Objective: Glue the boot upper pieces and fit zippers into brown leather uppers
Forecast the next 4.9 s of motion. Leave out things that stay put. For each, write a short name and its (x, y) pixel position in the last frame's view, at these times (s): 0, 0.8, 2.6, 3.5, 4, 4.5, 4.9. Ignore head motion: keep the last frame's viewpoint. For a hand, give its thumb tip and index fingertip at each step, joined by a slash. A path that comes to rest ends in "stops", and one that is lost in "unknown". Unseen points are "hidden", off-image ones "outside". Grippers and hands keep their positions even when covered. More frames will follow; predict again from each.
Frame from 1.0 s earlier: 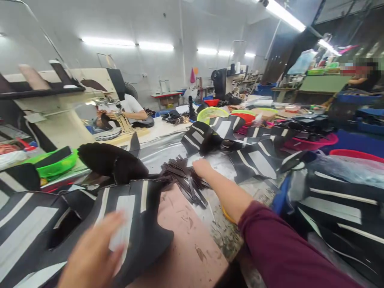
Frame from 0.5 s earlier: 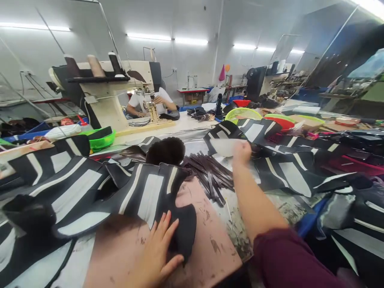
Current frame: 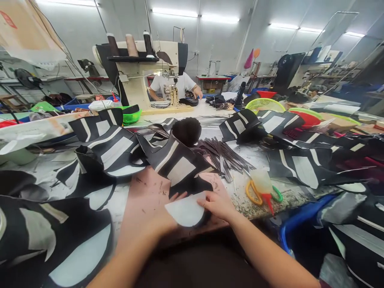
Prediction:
black boot upper with white strips: (180, 170) (185, 174) (179, 180) (177, 183) (178, 181) stops
white half-moon reinforcement piece: (187, 210) (193, 212) (178, 220) stops
glue bottle with red nozzle: (262, 186) (262, 186) hidden (217, 155) (223, 166) (233, 189) (251, 213)
left hand: (185, 213)/(189, 204) (185, 216)/(183, 204) (199, 203)/(200, 181) (196, 207)/(198, 179) (198, 209)/(198, 179) (199, 209)/(199, 179) (200, 209)/(203, 184)
right hand: (196, 199)/(198, 202) (203, 206)/(207, 204) unknown

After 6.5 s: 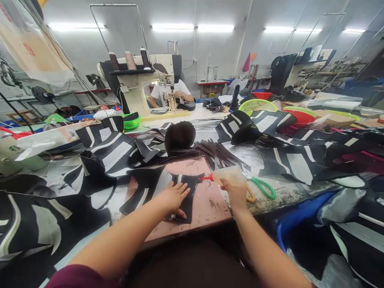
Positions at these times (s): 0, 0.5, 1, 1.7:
glue bottle with red nozzle: (227, 177) (224, 179) (222, 182) (217, 195)
right hand: (221, 177)/(229, 174) (216, 180)/(230, 177) (214, 183)/(228, 179) (210, 197)/(224, 189)

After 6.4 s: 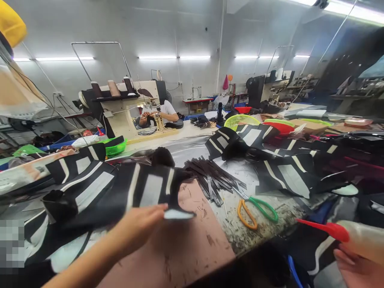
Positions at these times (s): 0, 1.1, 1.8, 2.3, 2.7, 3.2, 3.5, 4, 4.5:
glue bottle with red nozzle: hidden (199, 188) (189, 186) (200, 206) (210, 224) (273, 225) (303, 230) (275, 215) (213, 192)
black boot upper with white strips: (147, 192) (141, 226) (141, 228) (145, 227) (145, 226) (147, 225) (179, 230) (159, 218) (156, 230)
left hand: (151, 212)/(160, 212) (176, 244)/(172, 213) (173, 258)/(174, 213) (175, 257)/(174, 211) (176, 257)/(174, 212) (173, 250)/(155, 245) (156, 247)/(164, 247) (187, 224)/(182, 202) (186, 264)/(186, 214)

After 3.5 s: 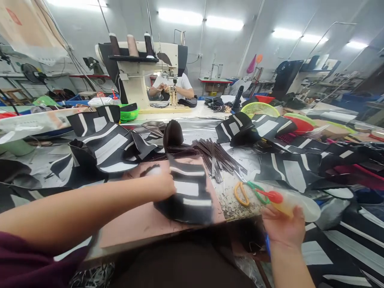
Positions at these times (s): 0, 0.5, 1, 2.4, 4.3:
glue bottle with red nozzle: (292, 205) (271, 191) (218, 166) (225, 187) hidden
black boot upper with white strips: (183, 189) (165, 178) (161, 186) (163, 186) (270, 141)
left hand: (163, 196)/(169, 198) (189, 187)/(187, 170) (184, 213)/(188, 180) (186, 214)/(190, 181) (260, 124)/(253, 121)
right hand: (300, 208)/(289, 200) (273, 190)/(265, 187) (212, 167)/(219, 164) (218, 189)/(224, 183) unknown

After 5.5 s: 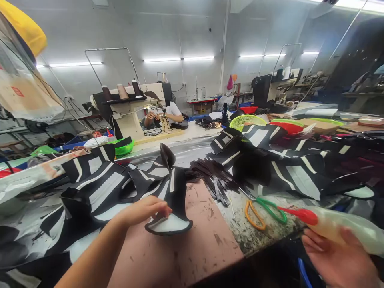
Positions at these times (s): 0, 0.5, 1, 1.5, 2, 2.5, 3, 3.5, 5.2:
glue bottle with red nozzle: (342, 229) (256, 206) (235, 197) (200, 185) (192, 182) (202, 195) (213, 211) (253, 226) hidden
black boot upper with white strips: (165, 196) (163, 217) (162, 217) (161, 223) (161, 223) (162, 219) (165, 218) (164, 221) (167, 222)
left hand: (169, 205)/(171, 216) (175, 241)/(180, 206) (185, 240)/(182, 204) (185, 242)/(180, 206) (186, 242)/(179, 208) (186, 239)/(179, 209) (187, 242)/(180, 208) (184, 221)/(178, 207) (200, 260)/(197, 213)
right hand: (321, 221)/(322, 220) (257, 204)/(252, 202) (233, 197)/(235, 194) (194, 187)/(200, 182) (187, 186)/(195, 176) (196, 197)/(203, 187) (206, 216)/(212, 200) (250, 228)/(248, 216) unknown

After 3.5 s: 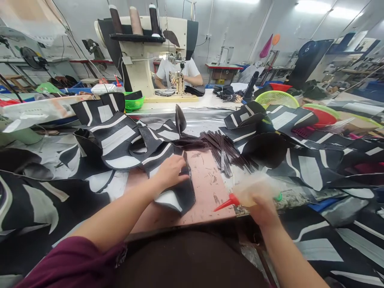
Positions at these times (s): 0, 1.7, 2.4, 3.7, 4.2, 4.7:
glue bottle with red nozzle: (253, 191) hidden (233, 175) (230, 190) (284, 207) outside
black boot upper with white strips: (168, 174) (171, 176) (172, 176) (173, 176) (180, 187) (197, 123)
left hand: (187, 178)/(182, 166) (196, 207)/(198, 175) (195, 207)/(198, 174) (189, 204)/(199, 175) (194, 171)/(194, 174) (177, 108)/(177, 90)

